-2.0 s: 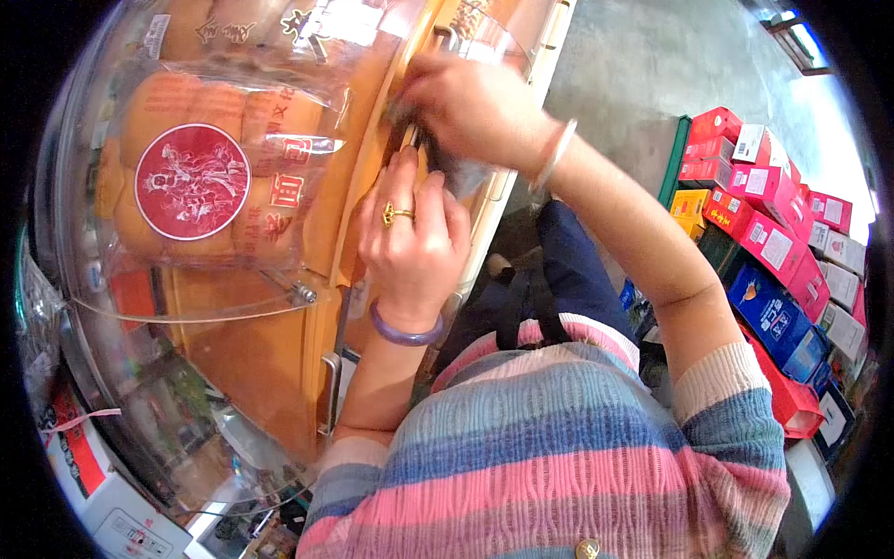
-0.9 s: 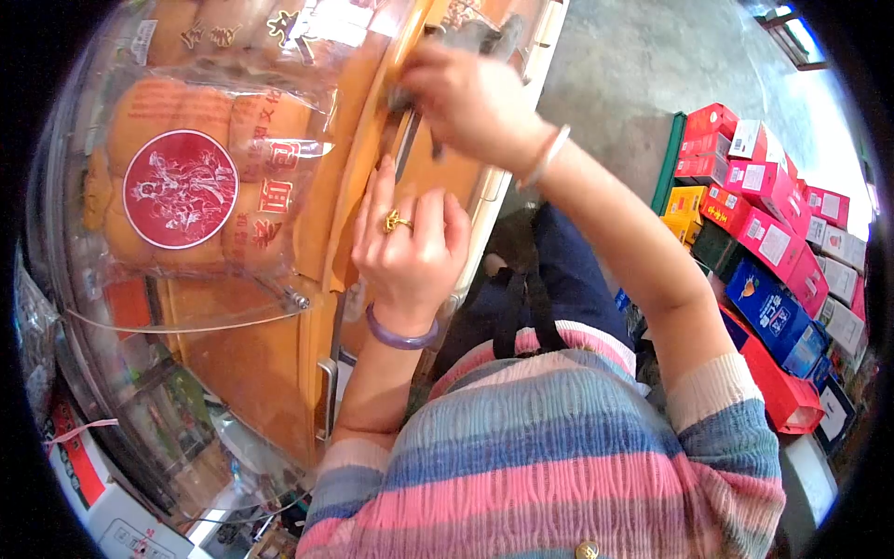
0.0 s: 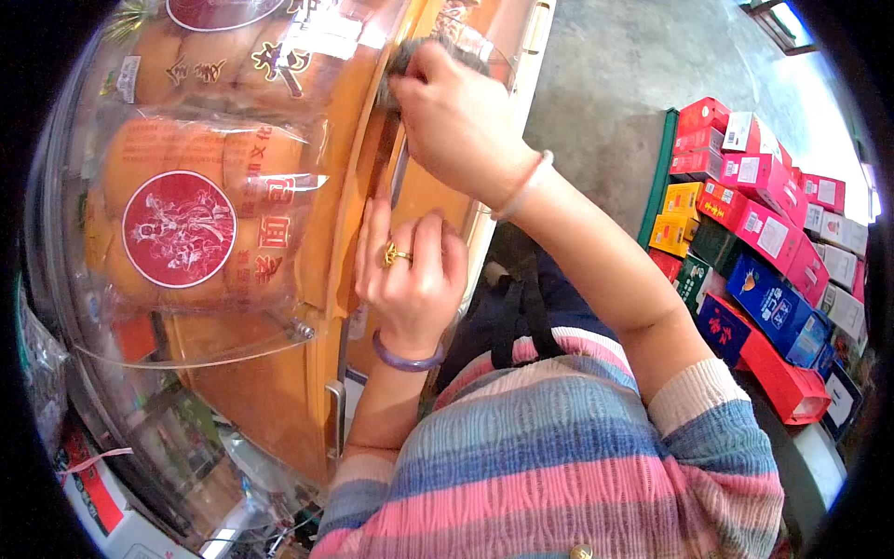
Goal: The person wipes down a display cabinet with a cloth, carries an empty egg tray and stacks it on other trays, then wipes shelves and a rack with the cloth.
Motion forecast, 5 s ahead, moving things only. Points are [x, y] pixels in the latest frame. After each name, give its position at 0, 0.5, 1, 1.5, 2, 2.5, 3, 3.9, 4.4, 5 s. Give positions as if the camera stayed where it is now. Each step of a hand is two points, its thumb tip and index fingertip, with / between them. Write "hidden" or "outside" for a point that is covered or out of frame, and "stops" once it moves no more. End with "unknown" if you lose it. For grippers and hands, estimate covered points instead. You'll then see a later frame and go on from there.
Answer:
gray cleaning cloth: [416, 63] [385, 184] [364, 253] [361, 277] [375, 260] [359, 269] [360, 267] [386, 203] [375, 295] [367, 323]
left hand: [433, 222]/[433, 212] [410, 265]/[412, 260] [421, 318]/[420, 317] [422, 346]/[420, 347] [421, 363]/[417, 360] [441, 350]/[435, 351] [435, 397]/[432, 396] [438, 402]/[434, 403] [436, 403]/[433, 404] [430, 418]/[427, 420]
right hand: [408, 115]/[398, 99] [399, 222]/[370, 195] [374, 257]/[363, 238] [358, 273]/[358, 256] [359, 214]/[354, 201] [358, 264]/[356, 240] [361, 293]/[344, 260] [390, 147]/[385, 125] [360, 323]/[335, 303] [348, 357]/[336, 352]

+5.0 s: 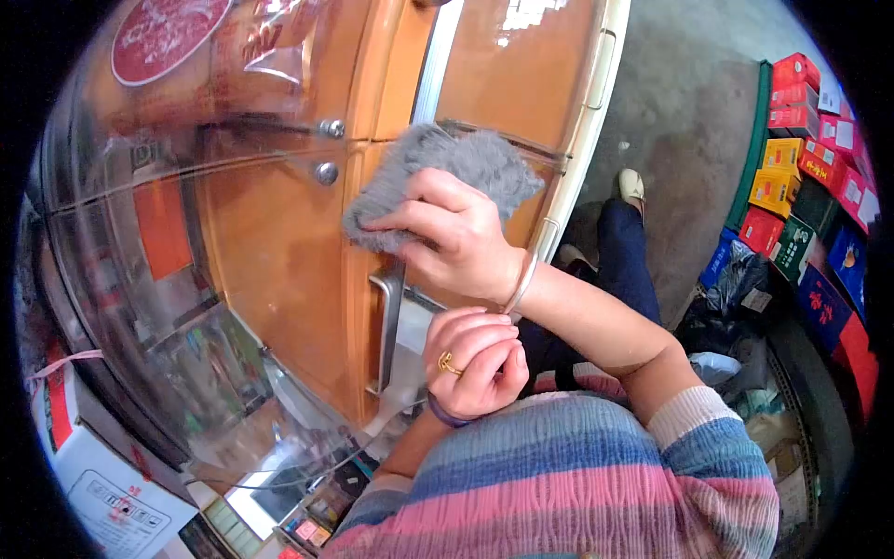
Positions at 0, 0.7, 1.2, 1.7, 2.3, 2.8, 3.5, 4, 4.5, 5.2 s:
gray cleaning cloth: [436, 170] [417, 208] [404, 196] [403, 254] [420, 262] [406, 264] [428, 283] [408, 272] [415, 283] [411, 280]
left hand: [518, 343]/[512, 345] [496, 357]/[492, 354] [420, 353]/[388, 332] [412, 366]/[391, 347] [412, 358]/[400, 342] [406, 355]/[396, 339] stops
right hand: [400, 227]/[379, 209] [390, 182]/[397, 159] [384, 191]/[387, 172] [379, 264]/[390, 249] [389, 255]/[408, 241] [379, 256]/[398, 237] [410, 255]/[402, 244] [383, 274]/[390, 256] [401, 300]/[408, 291] [391, 280]/[392, 261]

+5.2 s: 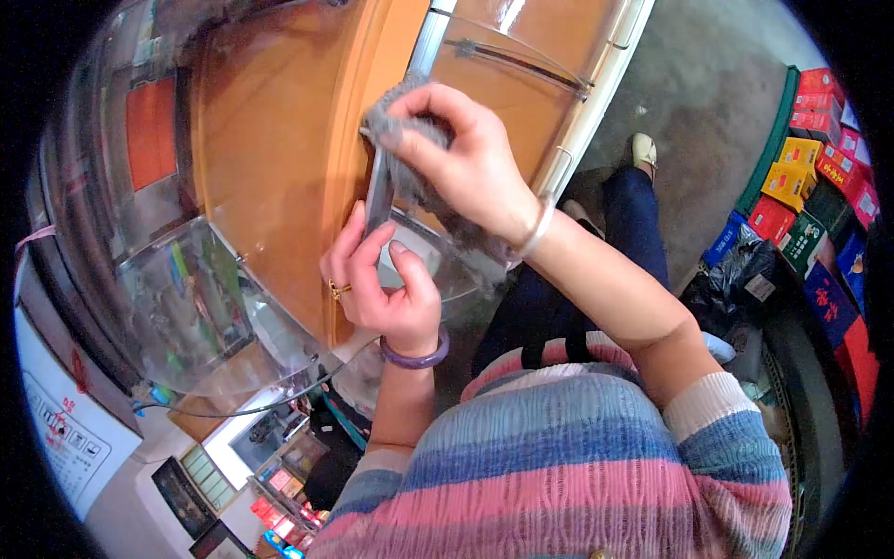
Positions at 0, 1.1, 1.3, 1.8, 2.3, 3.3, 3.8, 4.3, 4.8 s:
gray cleaning cloth: [412, 143] [429, 181] [431, 159] [456, 188] [371, 121] [468, 146] [469, 185] [355, 216] [405, 139]
empty orange wooden drawer with metal handle: [285, 151] [285, 151] [285, 151] [285, 151] [298, 173] [311, 184] [317, 183] [317, 204] [316, 212]
left hand: [389, 241]/[387, 222] [384, 243]/[380, 225] [385, 252]/[383, 229] [388, 254]/[382, 234] [422, 296]/[416, 284] [455, 310]/[455, 302] [475, 312]/[468, 302] [458, 332]/[448, 316] [458, 339]/[453, 328]
right hand: [388, 138]/[393, 119] [401, 173]/[395, 149] [407, 204]/[383, 155] [469, 160]/[458, 120] [432, 177]/[362, 183] [475, 128]/[418, 125] [496, 196]/[447, 155] [440, 252]/[365, 253] [479, 177]/[388, 172]

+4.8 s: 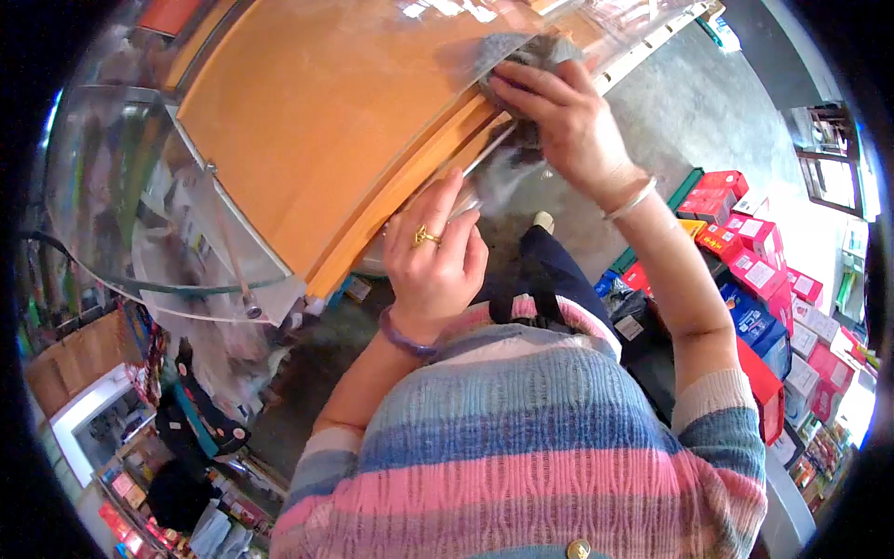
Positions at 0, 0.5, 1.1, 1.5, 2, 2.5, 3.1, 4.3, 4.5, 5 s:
gray cleaning cloth: [520, 73] [450, 117] [553, 67] [579, 99] [435, 118] [382, 178] [358, 187] [326, 218] [336, 189] [342, 198]
empty orange wooden drawer with metal handle: [338, 109] [338, 105] [343, 97] [350, 93] [337, 117] [347, 115] [346, 119] [342, 108] [336, 107] [345, 101]
left hand: [468, 227]/[470, 214] [465, 225]/[465, 212] [462, 230]/[465, 215] [463, 227]/[465, 205] [472, 253]/[463, 224] [484, 255]/[468, 214] [484, 263]/[470, 225] [489, 266]/[482, 224] [482, 254]/[473, 226] [492, 268]/[491, 251]
right hand: [542, 112]/[497, 83] [466, 177]/[421, 158] [561, 81]/[536, 42] [621, 68]/[603, 39] [442, 202]/[403, 173] [395, 259]/[367, 236] [373, 262]/[347, 237] [343, 313]/[305, 296] [389, 257]/[346, 239] [327, 308]/[304, 272]

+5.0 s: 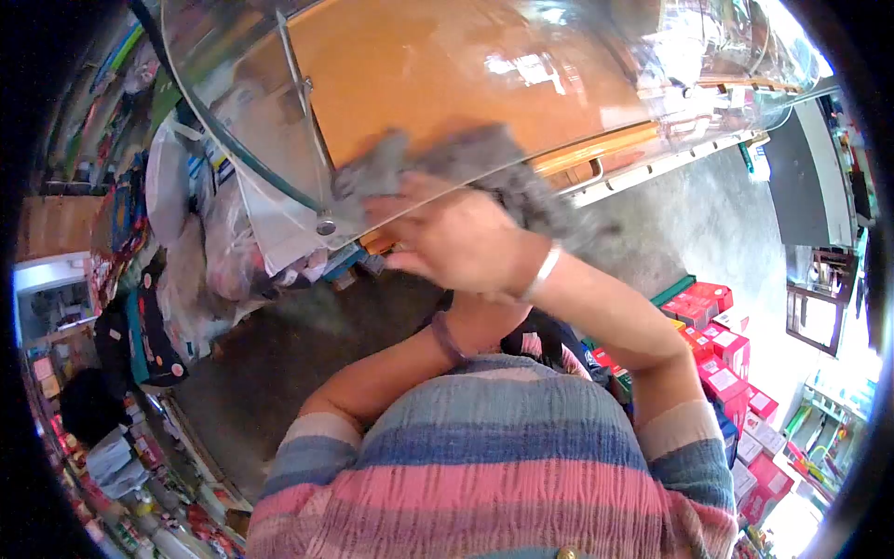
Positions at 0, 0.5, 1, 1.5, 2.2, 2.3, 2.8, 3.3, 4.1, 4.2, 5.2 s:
gray cleaning cloth: [454, 170] [563, 91] [588, 132] [530, 54] [411, 105] [388, 118] [408, 92] [622, 104] [682, 150] [690, 167] [689, 187]
empty orange wooden drawer with metal handle: [454, 95] [455, 98] [454, 113] [496, 104] [457, 110] [455, 112] [471, 122] [494, 126] [523, 143] [523, 140] [510, 143]
left hand: [526, 291]/[531, 275] [530, 271]/[526, 261] [542, 317]/[541, 301] [574, 320]/[573, 299] [560, 320]/[566, 294] [560, 326]/[567, 299] [551, 314]/[552, 302] [546, 310]/[550, 299] [555, 312]/[557, 302] [557, 308]/[560, 299] [541, 311]/[548, 302]
right hand: [392, 262]/[380, 220] [547, 146]/[545, 105] [594, 218]/[589, 173] [509, 75]/[493, 43] [351, 127]/[331, 97] [409, 197]/[371, 170] [405, 182]/[376, 161] [637, 152]/[619, 131] [695, 160]/[683, 146] [686, 155]/[673, 133] [707, 169]/[693, 149]

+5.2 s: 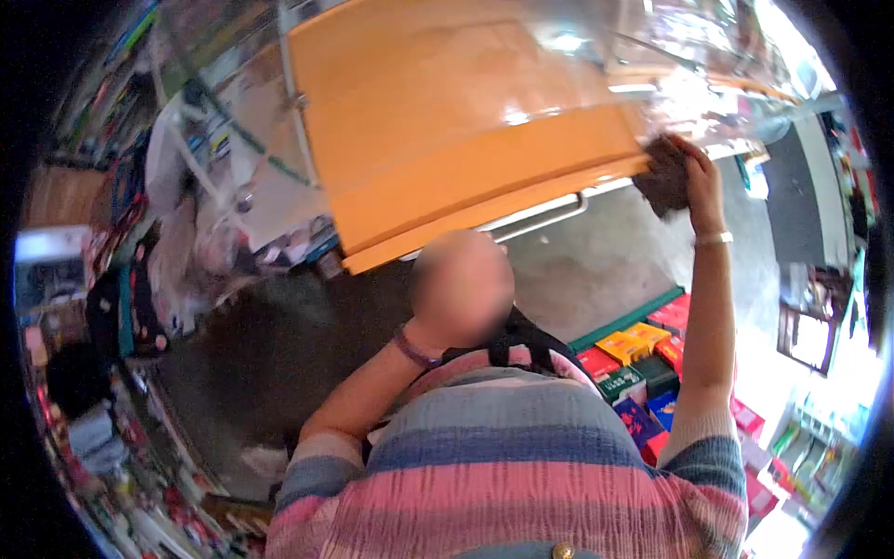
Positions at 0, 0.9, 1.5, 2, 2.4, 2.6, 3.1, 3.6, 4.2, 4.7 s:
gray cleaning cloth: [664, 176] [408, 221] [370, 250] [390, 244] [357, 254] [354, 252] [362, 260] [535, 267] [521, 273] [379, 163]
empty orange wooden drawer with metal handle: [461, 115] [423, 120] [409, 134] [408, 136] [406, 140] [410, 140] [424, 142] [467, 134] [428, 71] [373, 91]
left hand: [494, 284]/[501, 276] [345, 328]/[350, 322] [364, 292]/[319, 267] [365, 291]/[324, 269] [367, 290]/[322, 269] [367, 288]/[322, 268] [329, 296]/[314, 276] [355, 266]/[342, 261] [326, 188]/[331, 202] [293, 251]/[294, 258]
right hand: [681, 158]/[668, 138] [371, 264]/[339, 248] [384, 262]/[339, 242] [407, 235]/[365, 225] [378, 246]/[339, 239] [375, 250]/[339, 244] [362, 318]/[317, 301] [546, 258]/[541, 225] [541, 263]/[541, 237] [373, 167]/[396, 144]

